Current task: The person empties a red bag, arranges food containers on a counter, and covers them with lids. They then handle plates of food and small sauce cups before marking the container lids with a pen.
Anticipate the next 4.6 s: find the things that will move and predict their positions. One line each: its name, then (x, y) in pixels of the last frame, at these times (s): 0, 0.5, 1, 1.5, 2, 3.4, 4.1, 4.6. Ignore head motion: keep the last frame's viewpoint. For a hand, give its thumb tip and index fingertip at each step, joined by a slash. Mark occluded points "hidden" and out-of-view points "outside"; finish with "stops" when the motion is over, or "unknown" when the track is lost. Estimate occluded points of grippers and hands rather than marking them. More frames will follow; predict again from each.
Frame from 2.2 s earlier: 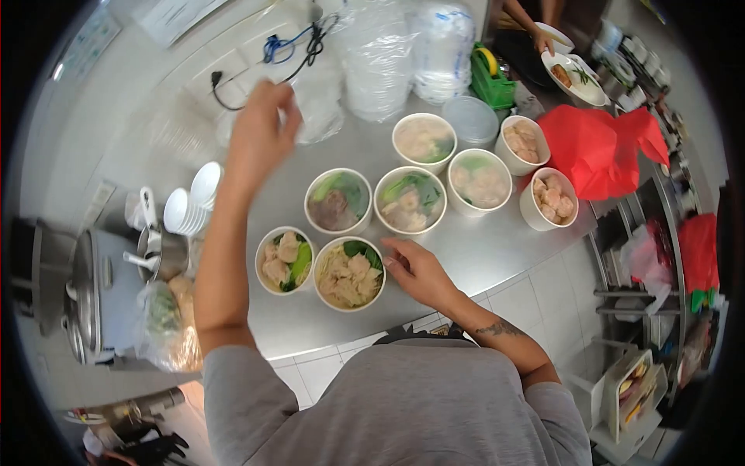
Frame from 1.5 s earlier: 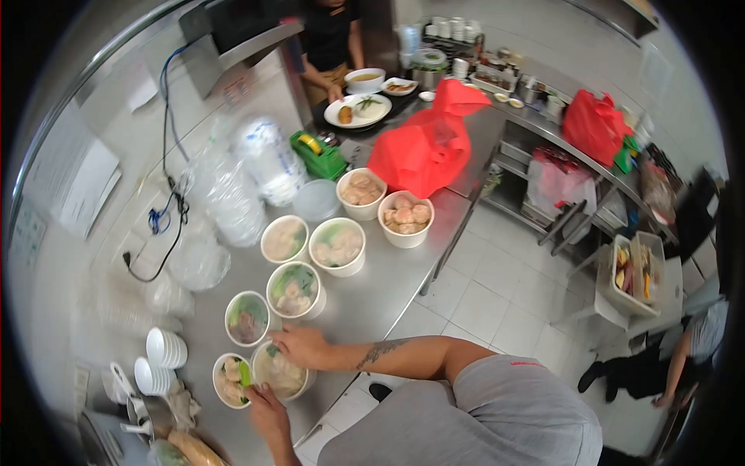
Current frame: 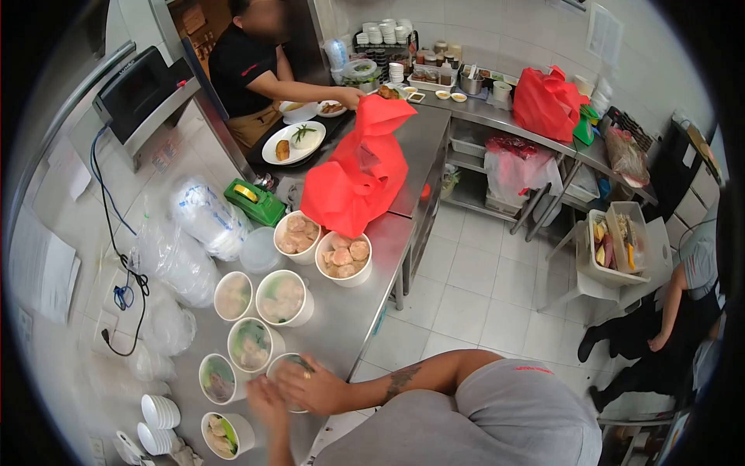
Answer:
paper bowl of wontons and bok choy: (223, 436) (223, 436) (223, 436) (223, 436) (229, 437) (263, 415) (262, 408) (262, 408)
paper bowl of wonton noodles: (292, 382) (307, 337) (304, 334) stops
red bag: (357, 172) (357, 172) (357, 172) (357, 172) (357, 172) (357, 172) (358, 175) (366, 150)
clear plastic lid: (292, 380) (307, 336) (304, 333) stops
clear plastic lid: hidden hidden hidden (211, 432) (227, 436) (263, 415) (259, 407) (259, 407)
left hand: (261, 383)/(255, 375) (169, 318)/(169, 314) (135, 319)/(132, 318) (229, 449)/(223, 436) (206, 435)/(201, 429) (250, 433)/(248, 425) (338, 209)/(312, 173) (357, 171)/(350, 148)
right hand: (294, 399)/(279, 382) (310, 358)/(296, 334) (305, 353)/(293, 331) (222, 409)/(220, 406) (222, 419)/(209, 409) (277, 414)/(283, 409) (374, 137)/(386, 107) (387, 94)/(382, 91)

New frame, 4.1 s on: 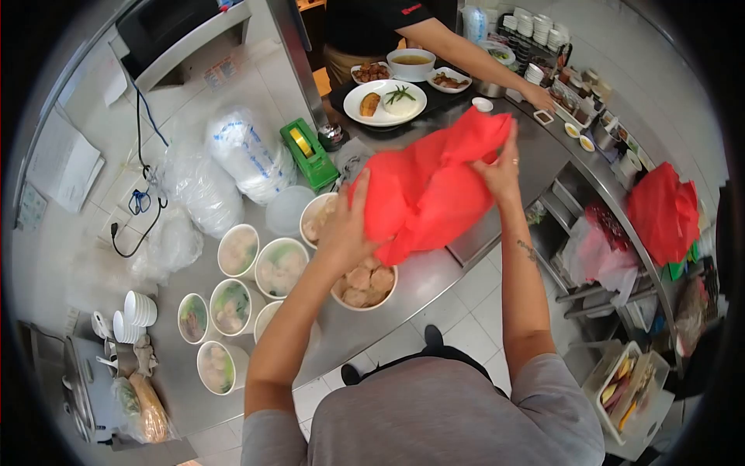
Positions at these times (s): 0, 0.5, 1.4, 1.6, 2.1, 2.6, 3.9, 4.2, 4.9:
paper bowl of wontons and bok choy: (219, 367) (219, 367) (219, 367) (219, 367) (219, 367) (219, 367) (219, 367) (219, 367) (210, 411)
red bag: (431, 190) (458, 157) (489, 165) stops
clear plastic lid: (215, 367) (215, 367) (215, 367) (215, 367) (215, 367) (215, 367) (215, 367) (215, 367) (210, 411)
left hand: (378, 232)/(366, 175) (432, 185)/(438, 151) (304, 155)/(303, 163) (342, 187)/(344, 191) (380, 254)/(376, 252) (218, 404)/(229, 411) (259, 423)/(267, 427) (252, 415)/(262, 419) (205, 426)/(211, 410)
right hand: (472, 155)/(504, 125) (513, 105)/(509, 97) (324, 151)/(320, 168) (314, 151)/(310, 164) (315, 169)/(309, 172) (186, 298)/(169, 264) (203, 365)/(184, 357) (222, 371)/(218, 362) (202, 407)/(213, 382)

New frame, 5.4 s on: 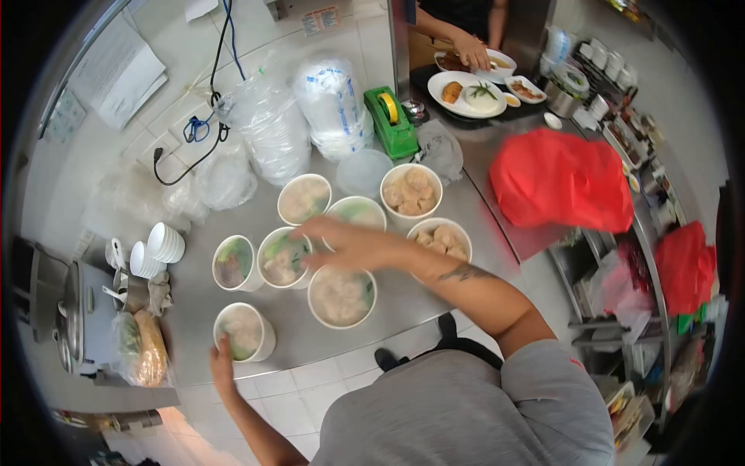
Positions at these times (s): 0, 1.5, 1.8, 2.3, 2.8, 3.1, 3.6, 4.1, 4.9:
paper bowl of beef and greens: (234, 262) (234, 262) (234, 262) (234, 262) (219, 263) (213, 270) (217, 273) (211, 271) (211, 271)
paper bowl of wontons and dark greens: (285, 257) (285, 257) (285, 257) (285, 257) (285, 257) (285, 257) (285, 257) (283, 274) (279, 278)
left hand: (222, 336)/(219, 340) (298, 269)/(300, 267) (199, 308)/(201, 318) (228, 285)/(228, 296) (195, 265)/(203, 261) (196, 262)/(200, 261) (203, 277)/(195, 278) (302, 261)/(285, 242) (454, 238)/(450, 236)
right hand: (310, 266)/(296, 235) (317, 129)/(322, 115) (225, 211)/(234, 182) (257, 241)/(257, 229) (212, 247)/(216, 243) (214, 261)/(222, 243) (246, 208)/(249, 199) (420, 116)/(413, 134) (400, 131)/(397, 136)

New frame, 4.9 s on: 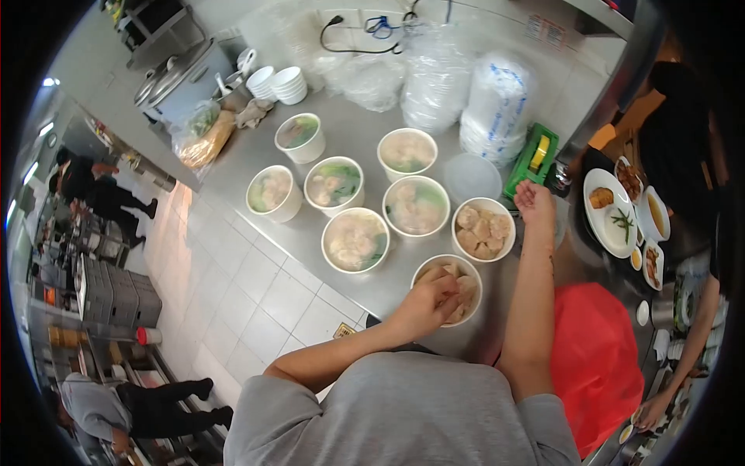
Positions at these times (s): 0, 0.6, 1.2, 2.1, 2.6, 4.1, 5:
paper bowl of wontons and dark greens: (334, 184) (334, 184) (334, 184) (341, 162) (336, 152) stops
left hand: (461, 297)/(461, 293) (316, 228)/(318, 243) (323, 212)/(320, 224) (310, 153)/(323, 156) (334, 178)/(328, 178) (456, 308)/(453, 305) (331, 304)/(330, 320)
right hand: (530, 181)/(525, 181) (379, 117)/(397, 94) (350, 160)/(344, 148) (351, 127)/(359, 153) (511, 147)/(503, 145) (528, 181)/(523, 177) (365, 208)/(335, 181)

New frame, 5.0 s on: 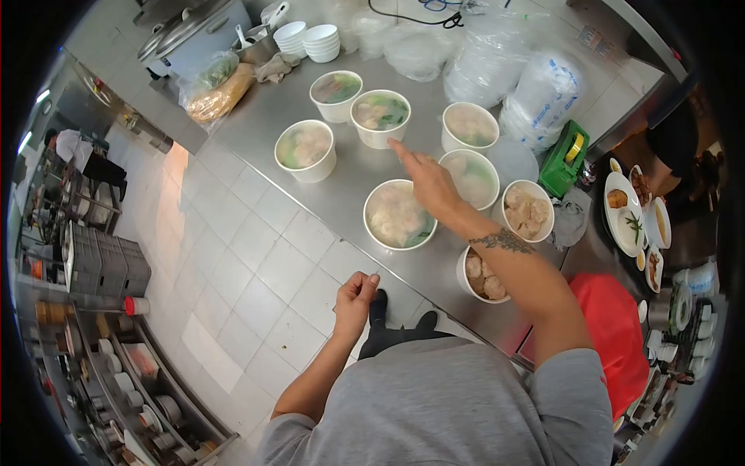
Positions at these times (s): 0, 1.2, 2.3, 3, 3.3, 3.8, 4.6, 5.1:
paper bowl of wonton noodles: (400, 214) (353, 218) (342, 174) stops
paper bowl of wonton soup: (470, 179) (470, 179) (470, 179) (470, 179) (470, 179) (470, 179) (416, 186) (400, 165)
paper bowl of wonton soup: (470, 126) (470, 126) (470, 126) (470, 126) (470, 126) (470, 126) (470, 126) (466, 169)
clear plastic lid: (400, 214) (353, 218) (341, 174) stops
left hand: (376, 275)/(373, 293) (321, 212)/(321, 202) (569, 162)/(559, 157) (537, 273)/(534, 269) (442, 255)/(439, 256) (399, 234)/(394, 245) (405, 174)/(394, 172) (450, 172)/(436, 147)
right hand: (421, 174)/(395, 141) (371, 198)/(381, 198) (583, 167)/(566, 171) (559, 175)/(556, 172) (497, 123)/(511, 98) (434, 181)/(436, 164) (444, 158)/(454, 160) (468, 200)/(460, 187)

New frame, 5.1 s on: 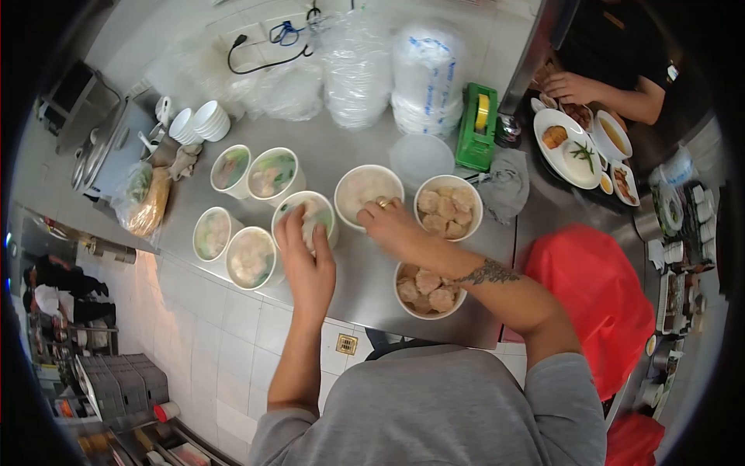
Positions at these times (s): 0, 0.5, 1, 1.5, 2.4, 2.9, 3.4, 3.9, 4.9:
paper bowl of wonton soup: (369, 196) (372, 204) (372, 204) (372, 204) (370, 203) (365, 174) (354, 180) stops
left hand: (327, 229)/(307, 209) (476, 131)/(467, 133) (457, 298)/(459, 294) (382, 274)/(380, 279) (375, 230)/(353, 212) (338, 150)/(341, 156) (290, 90)/(280, 91) (284, 77)/(281, 77) (286, 80)/(282, 82)
right hand: (377, 229)/(365, 219) (498, 129)/(479, 147) (477, 144)/(472, 144) (395, 134)/(395, 112) (360, 171)/(363, 178) (377, 151)/(380, 163) (460, 161)/(459, 155) (469, 220)/(471, 215) (427, 125)/(426, 116)

